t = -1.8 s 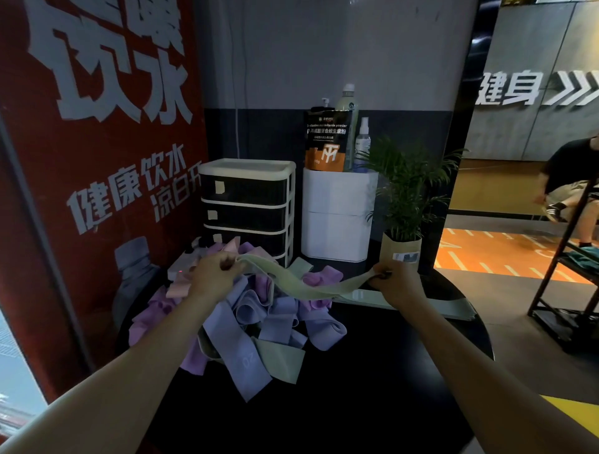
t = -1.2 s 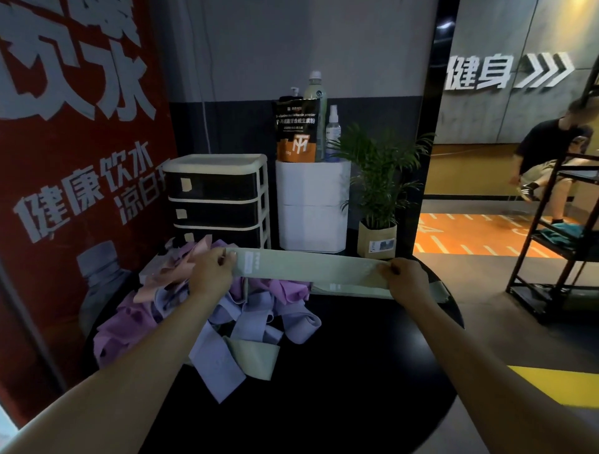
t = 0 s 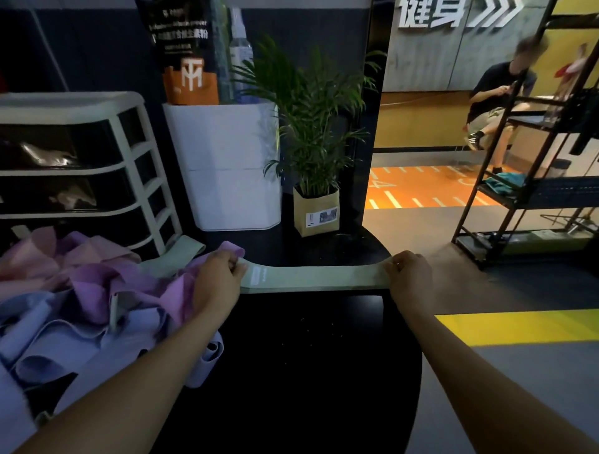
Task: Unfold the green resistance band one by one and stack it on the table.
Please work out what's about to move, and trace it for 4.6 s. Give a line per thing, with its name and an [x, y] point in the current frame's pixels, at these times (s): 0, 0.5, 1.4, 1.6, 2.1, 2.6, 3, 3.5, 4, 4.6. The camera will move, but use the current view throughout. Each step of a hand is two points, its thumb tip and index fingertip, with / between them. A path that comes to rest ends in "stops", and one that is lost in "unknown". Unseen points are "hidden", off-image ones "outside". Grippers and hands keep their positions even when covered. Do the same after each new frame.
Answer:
green resistance band: [316, 277] [303, 277] [326, 278] [327, 278] [334, 278] [314, 275] stops
green resistance band: [93, 446] [93, 446] [93, 446] [93, 446] [93, 446] [93, 446] outside outside outside [65, 349]
pile of purple and pink bands: [94, 314] [94, 314] [94, 314] [94, 314] [40, 338] outside outside outside outside [10, 355]
left hand: [242, 262]/[241, 258] [246, 291]/[243, 262] [232, 291]/[242, 272] [232, 291]/[240, 271] [222, 270]/[233, 256] [106, 354]/[122, 329] [35, 439]/[60, 401] [5, 373]/[16, 328] outside [35, 247]/outside
right hand: [393, 262]/[394, 264] [301, 284]/[305, 261] [258, 295]/[256, 262] [258, 295]/[256, 263] [257, 287]/[256, 262] [150, 355]/[154, 340] [113, 424]/[128, 409] [42, 307]/[40, 307] [24, 185]/outside [131, 223]/[125, 230]

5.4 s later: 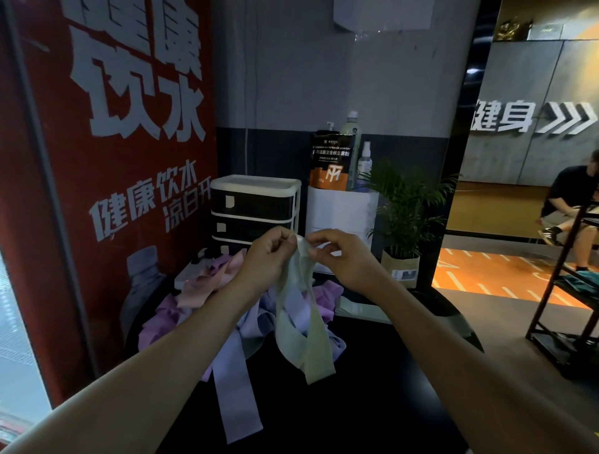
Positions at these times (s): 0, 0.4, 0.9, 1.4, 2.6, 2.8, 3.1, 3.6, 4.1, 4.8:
green resistance band: [304, 314] [297, 307] [329, 289] [328, 289] [341, 291] [355, 294] [380, 291] [402, 308] [402, 315] [392, 313]
left hand: [294, 237]/[300, 246] [298, 246]/[298, 255] [284, 329]/[268, 328] [268, 298]/[264, 299] [270, 283]/[270, 285] [289, 276]/[286, 284] [321, 266]/[321, 273] [340, 283]/[340, 287] [343, 292]/[345, 290] [344, 308]/[344, 295]
right hand: [309, 249]/[303, 239] [315, 237]/[312, 241] [390, 235]/[385, 238] [393, 257]/[389, 257] [423, 278]/[419, 278] [434, 276]/[429, 275] [452, 266]/[446, 264] [472, 299]/[470, 303] [467, 318]/[465, 318] [393, 318]/[392, 308]

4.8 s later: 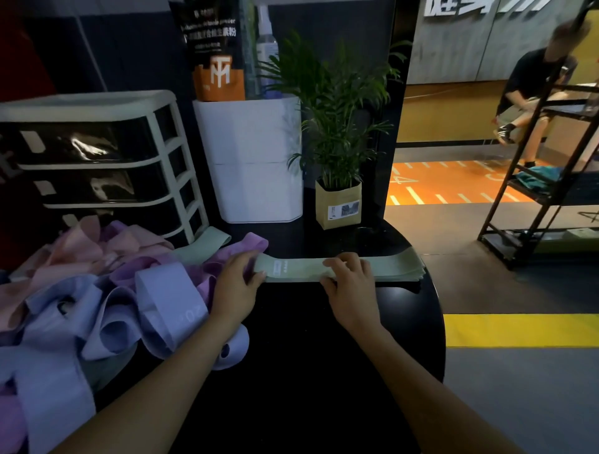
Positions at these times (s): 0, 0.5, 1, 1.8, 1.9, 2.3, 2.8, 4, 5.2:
green resistance band: [198, 247] [198, 247] [198, 247] [198, 247] [198, 247] [198, 247] [206, 246] [113, 197] [102, 212]
pile of purple and pink bands: [108, 304] [108, 304] [108, 304] [96, 320] [104, 319] [117, 316] [124, 312] [118, 319] [118, 319]
left hand: [262, 271]/[260, 254] [259, 275]/[262, 258] [261, 269]/[262, 255] [112, 337]/[131, 320] [88, 345]/[103, 320] [106, 279]/[113, 256] [159, 255]/[163, 239] [71, 157]/[83, 156] [16, 72]/outside
right hand: [325, 275]/[325, 260] [327, 279]/[320, 264] [323, 279]/[319, 265] [171, 321]/[174, 305] [155, 323]/[158, 304] [164, 255]/[169, 242] [213, 241]/[224, 231] [133, 168]/[108, 142] [131, 214]/[127, 213]

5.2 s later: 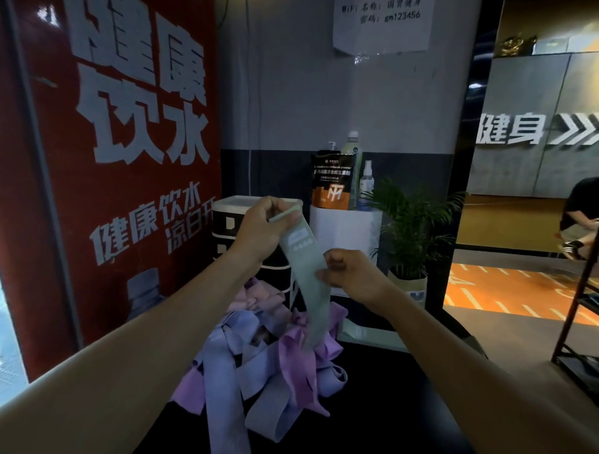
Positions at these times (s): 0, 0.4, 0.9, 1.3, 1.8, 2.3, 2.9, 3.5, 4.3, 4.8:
green resistance band: [309, 271] [360, 291] [389, 311] [402, 331] [401, 343] [397, 342] [396, 343] [414, 344] [420, 344] [420, 344]
pile of purple and pink bands: [257, 356] [257, 356] [257, 356] [257, 356] [257, 356] [257, 356] [257, 356] [245, 343] [236, 349] [239, 348]
left hand: [300, 212]/[292, 212] [322, 246]/[321, 241] [330, 275]/[326, 274] [350, 302]/[344, 301] [351, 320]/[348, 314] [353, 337]/[349, 317] [347, 337]/[349, 322] [323, 312]/[326, 302] [207, 400]/[209, 362] [227, 363]/[227, 355]
right hand: [317, 274]/[316, 274] [368, 301]/[378, 303] [463, 347]/[473, 350] [476, 335]/[475, 337] [475, 340]/[472, 341] [399, 342]/[400, 328] [402, 348]/[396, 337] [362, 332]/[357, 321] [244, 389]/[243, 352] [301, 311]/[294, 304]

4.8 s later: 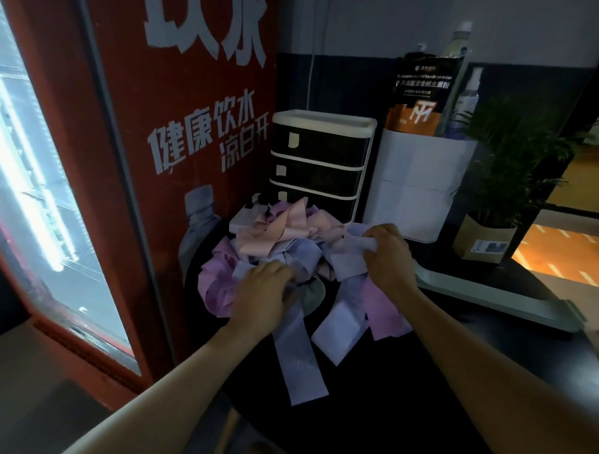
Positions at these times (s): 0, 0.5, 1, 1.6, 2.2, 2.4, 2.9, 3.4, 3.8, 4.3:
green resistance band: [312, 295] [321, 285] [321, 239] [358, 214] [409, 257] [397, 238] [411, 289] [389, 253] [383, 261] [386, 263]
pile of purple and pink bands: [304, 276] [307, 272] [328, 287] stops
left hand: [293, 289]/[293, 281] [292, 316]/[296, 313] [315, 217]/[325, 227] [378, 152]/[387, 150] [386, 152]/[417, 146] [415, 159]/[428, 145] [422, 178]/[415, 179] [341, 183]/[351, 184] [307, 205]/[317, 209] [298, 217]/[311, 223]
right hand: [375, 248]/[365, 238] [344, 271]/[346, 253] [342, 247]/[340, 233] [400, 154]/[395, 155] [428, 152]/[416, 182] [420, 166]/[411, 170] [423, 207]/[428, 207] [457, 253]/[468, 257] [448, 253]/[443, 253] [456, 258]/[454, 264]

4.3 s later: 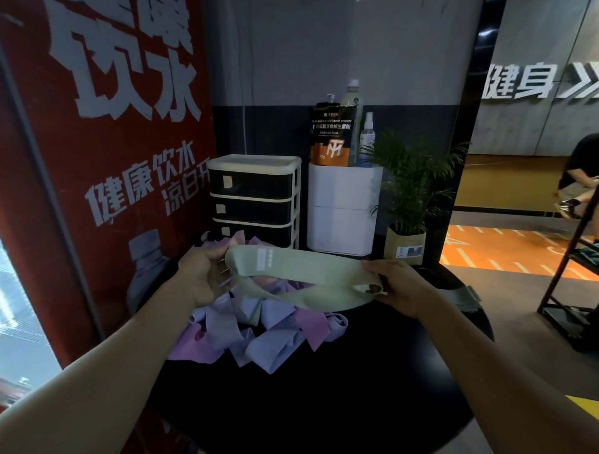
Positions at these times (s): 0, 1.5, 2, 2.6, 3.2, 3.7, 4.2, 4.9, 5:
green resistance band: [304, 276] [328, 315] [337, 322] [384, 294] [377, 314] [392, 282] [404, 287] [401, 291] [399, 291]
left hand: [229, 248]/[240, 252] [270, 282]/[273, 280] [269, 288]/[268, 274] [325, 248]/[328, 239] [322, 266]/[328, 258] [328, 253]/[324, 247] [353, 269]/[347, 264] [354, 283]/[350, 270] [353, 288]/[352, 272]
right hand: [360, 264]/[357, 269] [378, 294]/[380, 308] [387, 331]/[384, 323] [430, 309]/[441, 316] [427, 346]/[446, 346] [455, 299]/[460, 296] [469, 281]/[473, 280] [414, 289]/[417, 278] [403, 293]/[405, 282]

